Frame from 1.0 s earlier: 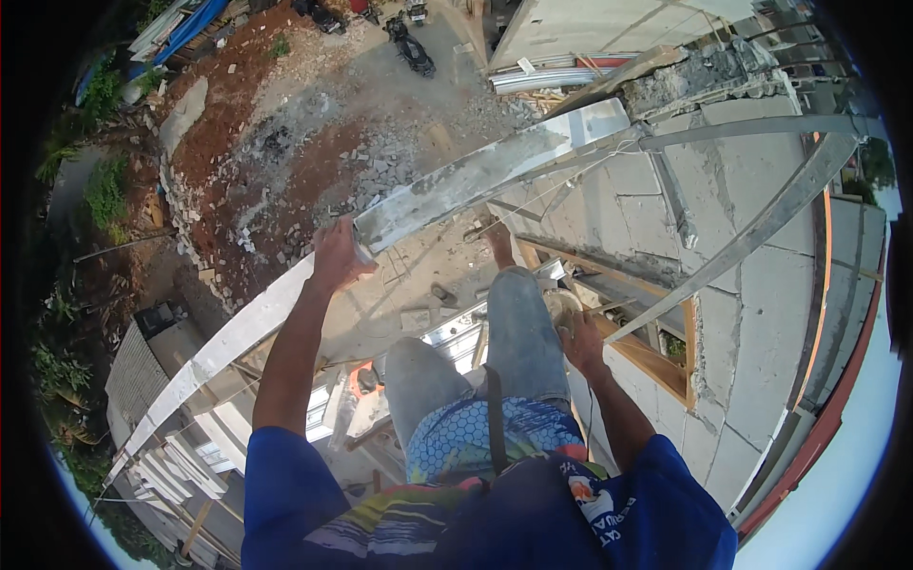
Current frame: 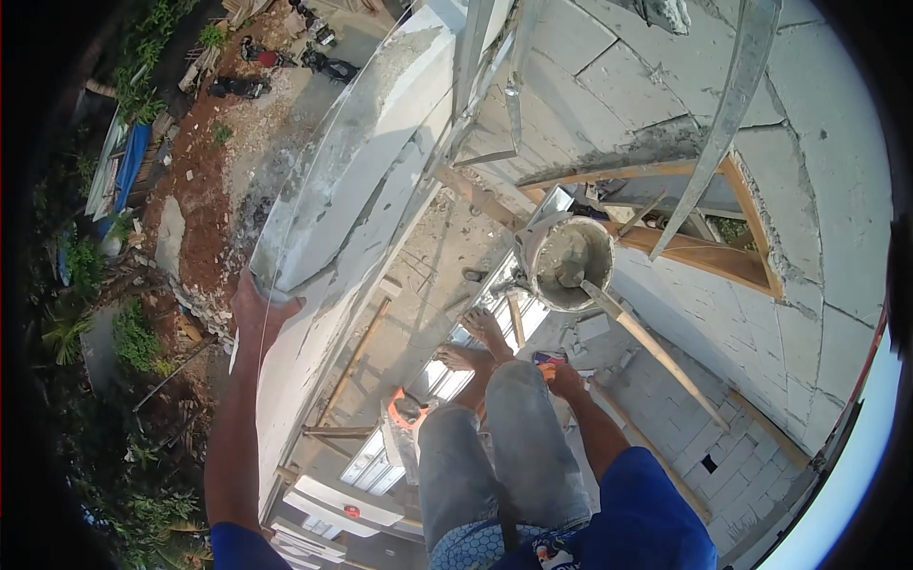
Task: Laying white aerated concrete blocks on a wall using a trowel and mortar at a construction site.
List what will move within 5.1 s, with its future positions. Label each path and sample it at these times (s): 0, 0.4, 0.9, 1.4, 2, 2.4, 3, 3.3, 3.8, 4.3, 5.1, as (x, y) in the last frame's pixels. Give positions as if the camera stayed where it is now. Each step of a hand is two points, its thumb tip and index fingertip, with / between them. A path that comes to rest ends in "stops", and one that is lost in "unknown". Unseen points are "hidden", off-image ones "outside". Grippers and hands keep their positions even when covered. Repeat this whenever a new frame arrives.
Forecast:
claw hammer with wooden handle: (515, 316) (515, 316) (519, 311) (538, 336) (586, 341) (614, 364) (542, 291) (225, 116) (285, 173) (283, 198) (257, 142)
left hand: (301, 292)/(265, 261) (296, 301)/(256, 256) (302, 295)/(250, 249) (307, 297)/(263, 250) (322, 297)/(280, 246) (327, 289)/(287, 234) (335, 277)/(298, 230) (330, 285)/(287, 244) (334, 296)/(282, 254) (336, 304)/(286, 266) (335, 295)/(286, 254)
right hand: (546, 376)/(556, 366) (518, 350)/(531, 337) (516, 327)/(525, 319) (544, 352)/(554, 346) (596, 365)/(607, 352) (622, 395)/(638, 381) (587, 411)/(605, 336) (225, 143)/(228, 103) (288, 161)/(284, 146) (299, 177)/(286, 169) (264, 142)/(252, 133)

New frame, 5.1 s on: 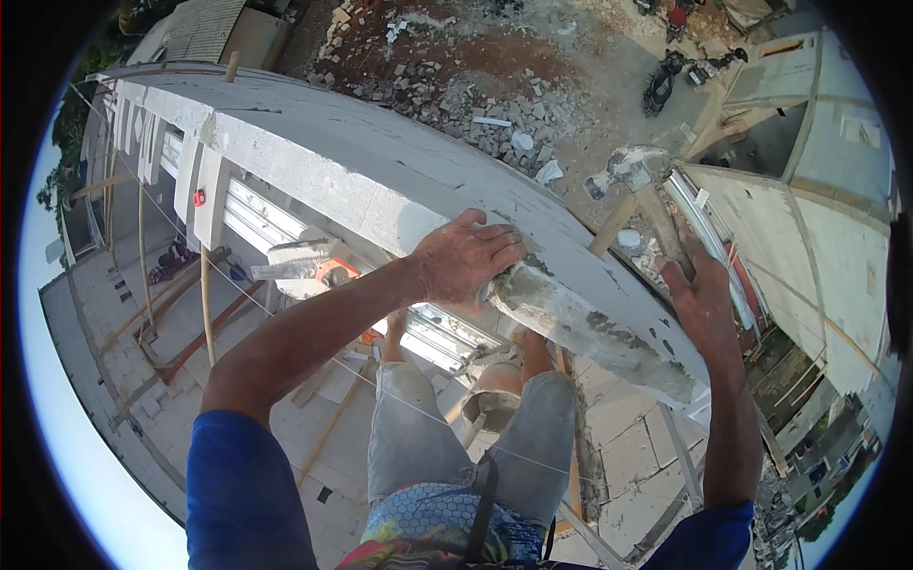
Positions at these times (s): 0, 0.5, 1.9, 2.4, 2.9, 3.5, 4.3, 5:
claw hammer with wooden handle: (656, 214) (608, 268) (614, 272) (673, 231) (710, 260) (668, 236) (631, 234) (672, 349)
left hand: (482, 302)/(525, 243) (481, 293)/(525, 245) (483, 295)/(520, 247) (484, 293)/(517, 245) (499, 279)/(532, 241) (500, 276)/(536, 241) (502, 283)/(538, 243) (499, 286)/(545, 241)
right hand: (659, 271)/(671, 228) (654, 295)/(665, 253) (640, 307)/(652, 259) (659, 283)/(678, 244) (709, 303)/(724, 272) (672, 271)/(680, 246) (640, 278)/(656, 242) (627, 372)/(658, 355)

